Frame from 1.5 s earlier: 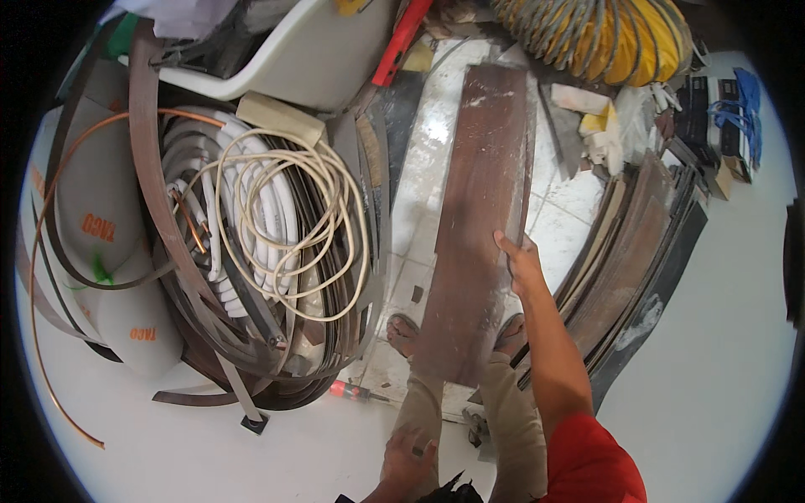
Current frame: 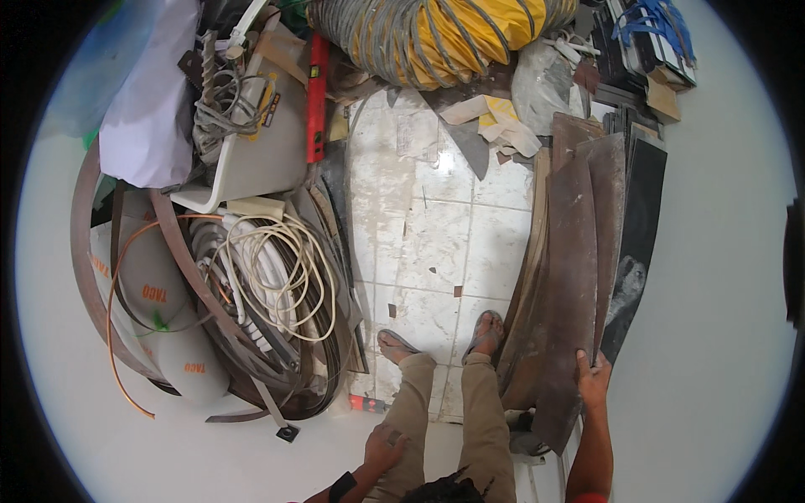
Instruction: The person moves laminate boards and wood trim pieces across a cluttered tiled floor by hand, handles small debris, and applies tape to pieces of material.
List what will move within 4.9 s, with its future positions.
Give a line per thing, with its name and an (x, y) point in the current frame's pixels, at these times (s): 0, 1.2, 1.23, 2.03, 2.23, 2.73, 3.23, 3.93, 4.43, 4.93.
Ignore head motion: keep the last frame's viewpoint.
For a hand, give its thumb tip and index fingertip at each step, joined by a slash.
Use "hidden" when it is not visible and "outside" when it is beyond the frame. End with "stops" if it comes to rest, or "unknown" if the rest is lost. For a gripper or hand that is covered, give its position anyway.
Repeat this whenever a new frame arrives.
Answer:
wide reddish-brown laminate plank: (570, 296) (587, 290) (587, 293) (592, 256) stops
pointed gray laminate offcut: (469, 145) (469, 145) (469, 145) (469, 145) (469, 145) (448, 144) (476, 168) hidden hidden hidden
left hand: (406, 438)/(395, 429) (406, 431)/(397, 423) (407, 430)/(399, 422) (351, 411)/(342, 400) (371, 409)/(365, 403) (410, 423)/(398, 422) (428, 391)/(415, 389) (418, 393)/(404, 386) (446, 385)/(433, 382) (452, 373)/(442, 377)
right hand: (584, 352)/(583, 349) (590, 337)/(592, 332) (590, 340)/(592, 336) (530, 284)/(540, 280) (500, 209)/(514, 211) (448, 152)/(452, 160) (538, 251)/(548, 247) outside (486, 170)/(491, 161) (435, 133)/(425, 98)

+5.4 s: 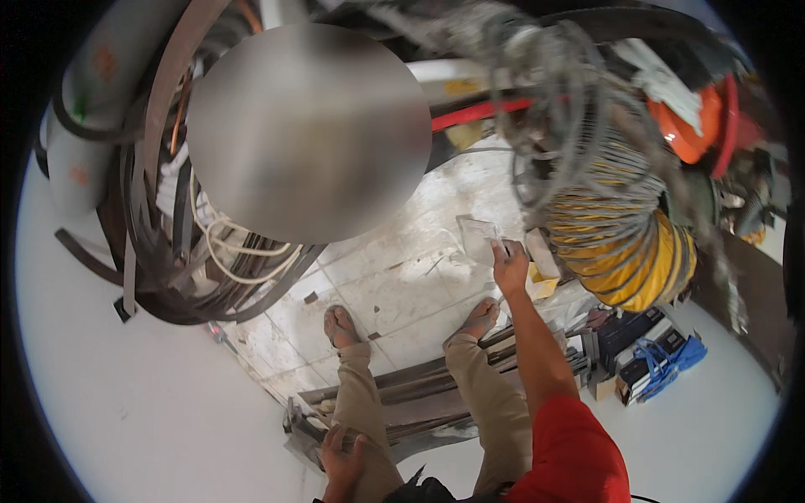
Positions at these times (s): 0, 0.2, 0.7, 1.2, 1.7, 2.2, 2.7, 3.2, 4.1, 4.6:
white square sheet: (479, 240) (489, 257) (608, 358) (650, 394) stops
crumpled beige and yellow tape: (541, 274) (541, 274) (541, 274) (541, 274) (541, 274) (541, 274) (504, 273) (438, 332) (308, 471) (328, 489)
left hand: (361, 440)/(343, 430) (357, 438)/(342, 429) (341, 425)/(328, 419) (360, 431)/(351, 423) (384, 435)/(367, 424) (370, 444)/(347, 427) (346, 449)/(327, 434) (377, 451)/(344, 422) (335, 465)/(309, 454) (362, 496)/(354, 491)
right hand: (492, 246)/(500, 238) (506, 281)/(518, 273) (608, 383)/(607, 379) (634, 400)/(631, 404) (637, 398)/(633, 403) (552, 325)/(560, 317) (497, 283)/(502, 278) (467, 337)/(467, 315) (438, 394)/(438, 384) (438, 384)/(442, 377)

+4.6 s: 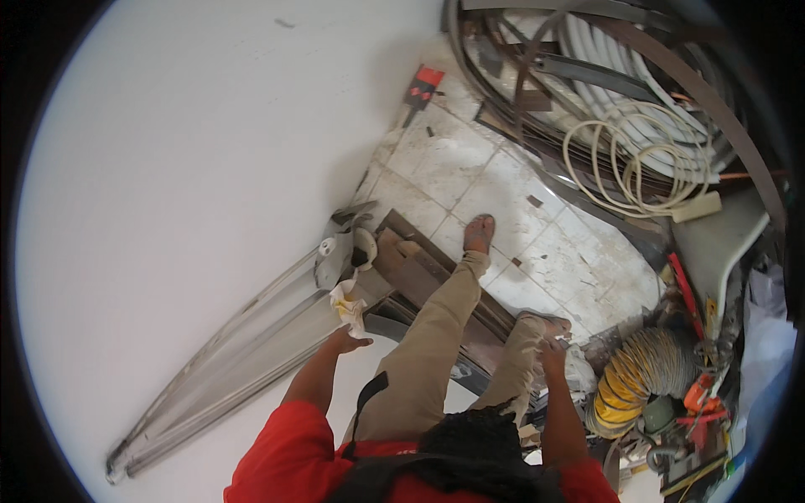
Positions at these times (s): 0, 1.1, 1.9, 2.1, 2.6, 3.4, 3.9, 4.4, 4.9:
crumpled beige and yellow tape: (347, 307) (383, 295) stops
dusty black laminate plank: (660, 252) (660, 252) (660, 252) (660, 252) (660, 252) (583, 323) (563, 408) (456, 342) (456, 342)
left hand: (371, 343)/(348, 323) (459, 362)/(451, 317) (450, 318)/(443, 274) (465, 313)/(454, 282) (481, 295)/(464, 269) (477, 329)/(468, 312) (470, 313)/(463, 296) (481, 321)/(477, 302) (470, 316)/(462, 293)
right hand: (542, 341)/(540, 337) (542, 371)/(541, 369) (579, 303)/(573, 299) (618, 263)/(611, 260) (645, 238)/(635, 228) (581, 329)/(578, 330) (551, 414)/(547, 415) (452, 388)/(453, 389) (524, 367)/(521, 368)

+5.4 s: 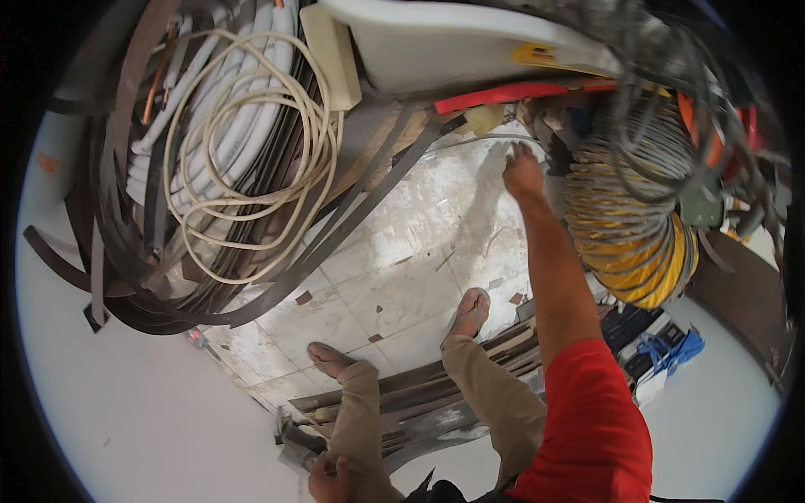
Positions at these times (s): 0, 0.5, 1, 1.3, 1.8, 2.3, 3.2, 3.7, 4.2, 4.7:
small flat metal hinge: hidden (510, 155) (510, 206) (493, 261) (437, 296) (382, 363) (336, 402) (370, 420) (379, 420) (397, 433)
thin curved gray strip: (484, 138) (455, 184) (472, 188) stops
left hand: (345, 460)/(328, 455) (347, 460)/(332, 458) (366, 456)/(353, 455) (370, 458)/(358, 456) (361, 458)/(350, 455) (360, 451)/(351, 436) (299, 401)/(321, 376) (336, 425)/(356, 394) (348, 415)/(364, 392) (362, 426)/(378, 401)
right hand: (509, 156)/(512, 143) (516, 155)/(515, 145) (510, 219)/(510, 204) (505, 263)/(506, 249) (436, 314)/(432, 305) (399, 386)/(386, 365) (409, 429)/(396, 406) (418, 433)/(404, 415) (427, 436)/(408, 420) (417, 442)/(403, 417)

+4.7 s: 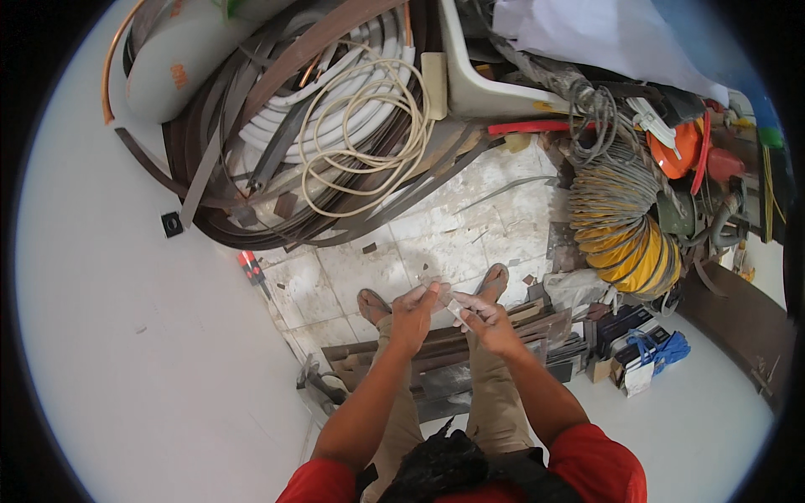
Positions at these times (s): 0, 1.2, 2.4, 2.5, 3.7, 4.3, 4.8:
small flat metal hinge: (450, 303) (600, 331) (584, 347) (577, 370) hidden hidden hidden
left hand: (434, 283)/(442, 280) (569, 307)/(551, 288) (470, 335)/(462, 322) (469, 337)/(458, 325) (377, 398)/(367, 377) (411, 368)/(401, 350) (391, 358)/(371, 339)
right hand: (462, 314)/(454, 297) (599, 327)/(598, 318) (579, 364)/(582, 363) (569, 364)/(573, 359) (525, 290)/(544, 280) (673, 160)/(659, 154) (630, 181)/(618, 183)

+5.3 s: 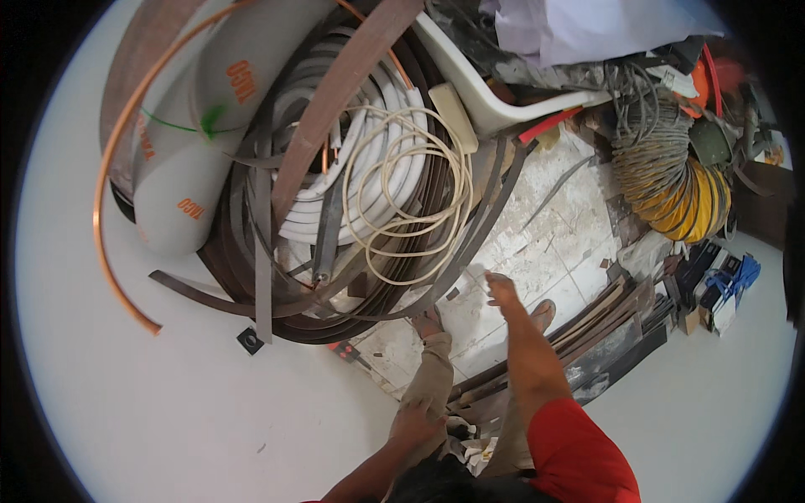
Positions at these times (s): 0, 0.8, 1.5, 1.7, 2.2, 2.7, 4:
bundle of gray and tan laminate strips: (484, 182) (484, 182) (484, 182) (468, 218) (466, 215) (515, 269) (703, 359)
right hand: (486, 272)/(487, 275) (437, 239)/(447, 245) (450, 239)/(458, 231) (450, 227)/(456, 223) (447, 220)/(443, 221) (491, 279)/(498, 289) (678, 375)/(675, 373)

